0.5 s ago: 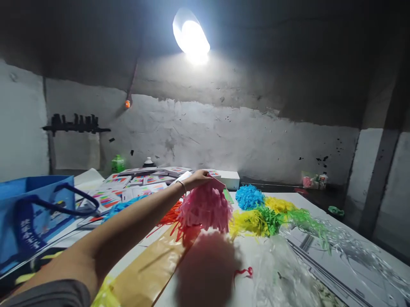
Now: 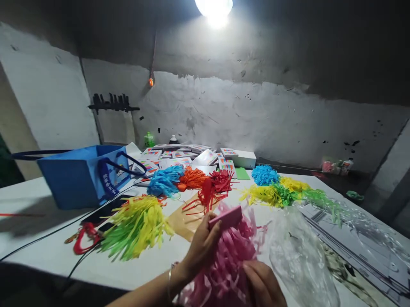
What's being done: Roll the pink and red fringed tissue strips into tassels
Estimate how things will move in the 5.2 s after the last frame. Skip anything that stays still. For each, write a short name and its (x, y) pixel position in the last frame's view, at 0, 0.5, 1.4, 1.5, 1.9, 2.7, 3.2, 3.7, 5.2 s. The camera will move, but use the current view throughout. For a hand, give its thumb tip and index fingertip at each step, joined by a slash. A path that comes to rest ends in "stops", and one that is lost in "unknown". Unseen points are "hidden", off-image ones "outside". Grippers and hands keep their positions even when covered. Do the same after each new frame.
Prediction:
pink fringed tissue bundle: (225, 252) (228, 269) (230, 265) (230, 266) (230, 269) (230, 267) (229, 270) (229, 269) (232, 268)
left hand: (222, 218)/(220, 221) (228, 270)/(231, 266) (233, 265)/(235, 266) (234, 268)/(235, 268) (233, 268)/(236, 268) (236, 274)/(237, 271) (234, 274)/(236, 274) (236, 272)/(236, 268) (236, 274)/(237, 271)
right hand: (242, 279)/(234, 263) (238, 278)/(236, 268) (242, 277)/(236, 266) (244, 275)/(237, 269) (240, 273)/(242, 283) (245, 275)/(238, 269) (241, 273)/(240, 280) (242, 276)/(239, 271) (248, 276)/(244, 261)

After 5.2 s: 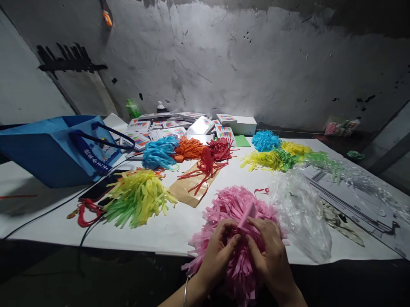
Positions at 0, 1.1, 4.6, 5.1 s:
pink fringed tissue bundle: (236, 232) (237, 228) (243, 146) (243, 146)
pink fringed tissue strip: hidden hidden (245, 234) (241, 223)
left hand: (240, 234)/(240, 230) (237, 218)/(242, 218) (248, 218)/(241, 233) (240, 213)/(245, 223)
right hand: (251, 234)/(247, 223) (251, 219)/(253, 204) unknown

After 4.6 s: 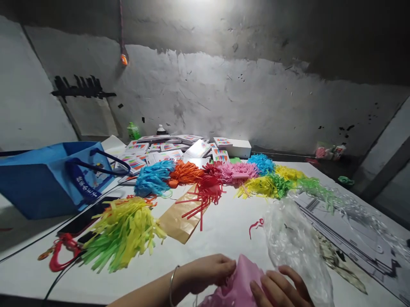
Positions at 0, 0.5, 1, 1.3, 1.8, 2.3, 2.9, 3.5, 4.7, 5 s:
pink fringed tissue strip: (238, 284) (234, 269) (250, 261) (260, 248) (228, 265) (228, 268) (227, 269) (228, 262) stops
left hand: (241, 263)/(234, 281) (233, 257)/(239, 268) (255, 288)/(261, 291) (225, 261)/(229, 254) (221, 296)/(229, 286) (218, 289)/(227, 286) (212, 285)/(222, 285) (216, 255)/(215, 263) (217, 258)/(215, 263) (222, 264)/(222, 255)

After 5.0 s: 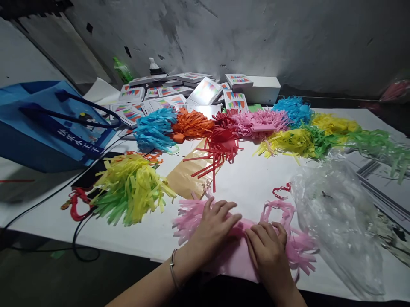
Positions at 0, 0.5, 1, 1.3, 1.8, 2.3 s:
left hand: (237, 228)/(238, 220) (232, 242)/(232, 242) (229, 229)/(229, 230) (234, 235)/(236, 236) (234, 236)/(234, 240) (239, 238)/(238, 238)
right hand: (248, 235)/(244, 233) (254, 250)/(247, 241) (247, 238)/(244, 237) (248, 239)/(244, 241) (254, 245)/(249, 244) (255, 241)/(247, 241)

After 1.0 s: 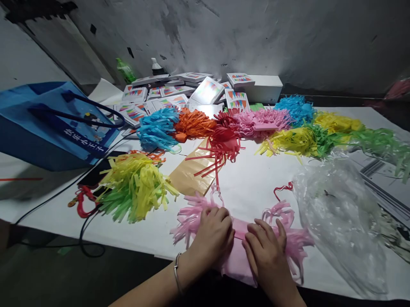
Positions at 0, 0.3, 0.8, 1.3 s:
left hand: (231, 227)/(231, 229) (236, 233)/(238, 234) (236, 234)/(236, 238) (241, 236)/(240, 236)
right hand: (249, 236)/(245, 235) (250, 237)/(246, 239) (256, 243)/(251, 242) (257, 239)/(249, 239)

